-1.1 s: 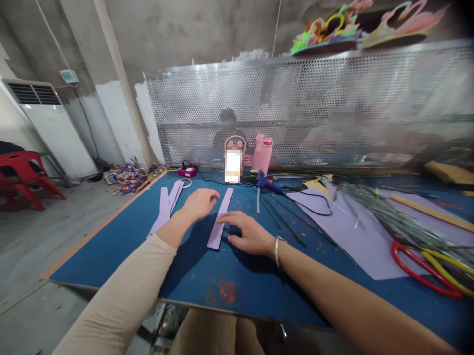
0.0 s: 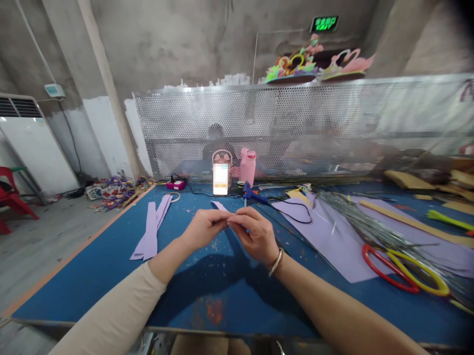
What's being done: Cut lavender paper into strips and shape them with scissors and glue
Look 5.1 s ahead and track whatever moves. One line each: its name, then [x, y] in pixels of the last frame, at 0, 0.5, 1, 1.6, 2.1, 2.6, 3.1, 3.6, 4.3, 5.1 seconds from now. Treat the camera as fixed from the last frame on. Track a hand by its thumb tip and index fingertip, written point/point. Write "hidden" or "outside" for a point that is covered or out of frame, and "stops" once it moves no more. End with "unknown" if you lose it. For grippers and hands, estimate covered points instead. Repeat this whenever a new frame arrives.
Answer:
lavender paper strip (folded): [224, 211] [222, 211] [214, 215] [232, 232] [229, 236] [227, 238] [228, 240] [229, 239] [237, 225] [211, 194]
left hand: [230, 221]/[238, 220] [229, 219]/[235, 217] [221, 225]/[227, 225] [232, 238]/[238, 232] [245, 256]/[247, 249] [244, 254]/[245, 246] [244, 256]/[246, 255] [242, 253]/[246, 258] [224, 231]/[230, 209] [224, 216]/[228, 223]
right hand: [233, 221]/[227, 223] [255, 204]/[254, 191] [250, 219]/[247, 213] [237, 237]/[230, 241] [234, 248]/[234, 254] [230, 251]/[233, 255] [228, 252]/[234, 256] [231, 254]/[232, 255] [233, 231]/[230, 243] [229, 233]/[229, 243]

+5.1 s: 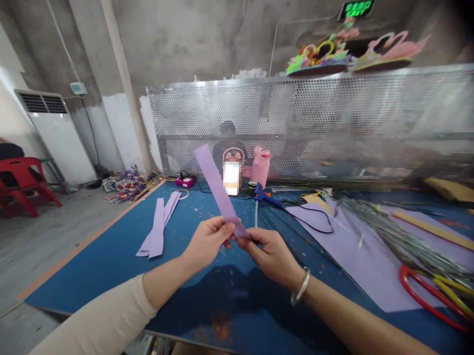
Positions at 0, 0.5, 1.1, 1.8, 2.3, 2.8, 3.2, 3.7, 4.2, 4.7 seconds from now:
lavender paper strip (folded): [221, 194] [240, 244] [235, 226] [230, 225] [224, 234] [227, 246] stops
long lavender paper strip: [158, 228] [158, 228] [158, 228] [158, 228] [158, 228] [168, 221] [176, 216] [221, 236] [243, 240] [224, 232]
lavender paper strip: [172, 208] [172, 208] [172, 208] [172, 208] [172, 208] [172, 208] [188, 217] [185, 220] stops
left hand: [235, 220]/[238, 227] [223, 220]/[233, 210] [221, 208]/[230, 208] [214, 202]/[221, 205] [214, 208]/[214, 212] unknown
right hand: [239, 239]/[238, 250] [237, 246]/[243, 262] [241, 239]/[247, 254] [239, 237]/[243, 246] [236, 257]/[235, 239] [238, 250]/[236, 240] [238, 250]/[237, 239] [242, 232]/[241, 237] [260, 211]/[264, 235] [272, 207]/[271, 214]

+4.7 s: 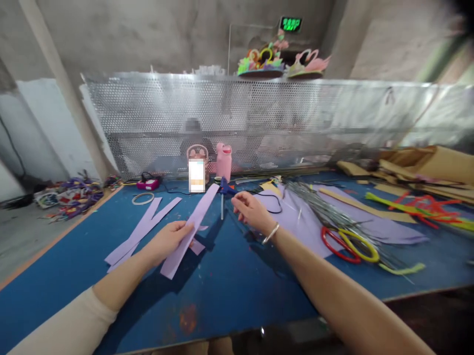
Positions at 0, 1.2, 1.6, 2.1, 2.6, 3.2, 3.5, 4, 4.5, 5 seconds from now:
long lavender paper strip: [190, 229] [150, 190] [168, 208] [173, 209] [143, 228] [128, 231] [123, 230] [114, 233] [120, 232] [118, 235]
red and yellow scissors: [344, 240] [246, 192] [233, 199] [235, 203] [226, 212] [210, 219] [201, 227] [195, 234] stops
left hand: [198, 224]/[196, 234] [187, 186]/[194, 203] [211, 222]/[207, 223] [199, 224]/[196, 218] [192, 206]/[195, 226] [192, 203]/[195, 227] [183, 200]/[193, 219] [190, 203]/[198, 216] [192, 204]/[200, 220] [191, 204]/[198, 221]
right hand: [233, 198]/[233, 204] [224, 191]/[230, 182] [224, 201]/[233, 192] [225, 201]/[231, 196] [219, 206]/[217, 209] [217, 214]/[208, 215] [213, 231]/[202, 224] [211, 242]/[199, 228] [212, 232]/[201, 228] [212, 234]/[202, 234]

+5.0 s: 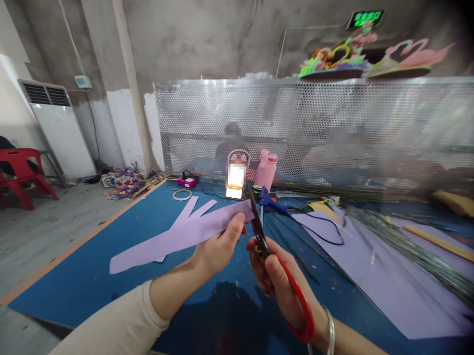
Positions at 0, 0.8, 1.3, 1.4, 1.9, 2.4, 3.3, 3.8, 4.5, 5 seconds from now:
left hand: [240, 213]/[243, 233] [225, 200]/[233, 223] [232, 207]/[237, 229] [233, 209]/[236, 229] [243, 216]/[249, 234] [244, 216]/[250, 237] [245, 215]/[251, 242] [240, 212]/[247, 231] stops
right hand: [266, 255]/[246, 249] [270, 277]/[241, 245] [250, 257]/[246, 239] [246, 264]/[241, 240] [265, 258]/[244, 236] [267, 255]/[244, 239] [266, 252]/[245, 250] [270, 266]/[239, 235] [261, 254]/[242, 245] [258, 252]/[248, 254]

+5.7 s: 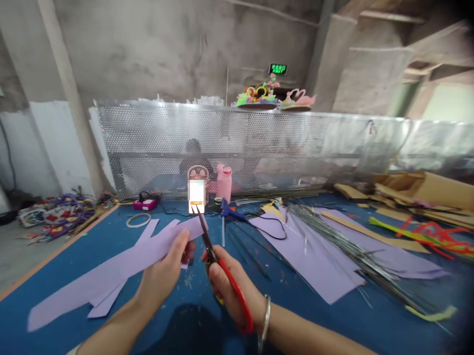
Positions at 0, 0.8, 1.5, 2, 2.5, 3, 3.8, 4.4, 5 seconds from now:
long lavender paper strip: [122, 265] [95, 297] [109, 285] [117, 278] [121, 278] [121, 281] [123, 279] [106, 297] [110, 293]
left hand: [189, 228]/[192, 249] [189, 228]/[193, 252] [186, 227]/[193, 250] [192, 230]/[195, 258] [194, 232]/[196, 261] [196, 235]/[199, 264] [195, 234]/[199, 261] [190, 233]/[194, 258] [191, 233]/[195, 260]
right hand: [213, 265]/[202, 264] [217, 276]/[202, 256] unknown

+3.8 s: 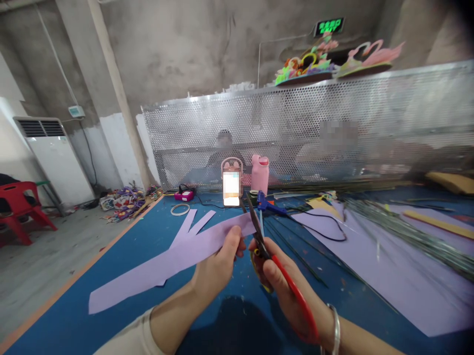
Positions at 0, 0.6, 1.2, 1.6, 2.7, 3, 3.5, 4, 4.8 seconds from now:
long lavender paper strip: [175, 258] [163, 271] [166, 268] [164, 273] [162, 274] [165, 273] [168, 272] stops
red and yellow scissors: [267, 258] [263, 266] [264, 265] [263, 263] [261, 265] [262, 265] [264, 268] [263, 266] [260, 267]
right hand: [263, 262]/[247, 252] [265, 280]/[244, 249] [264, 266]/[243, 254] [260, 262]/[246, 257] [266, 280]/[241, 246] [264, 272]/[244, 251] [260, 269]/[247, 261] [256, 267]/[245, 261] [261, 271]/[239, 249]

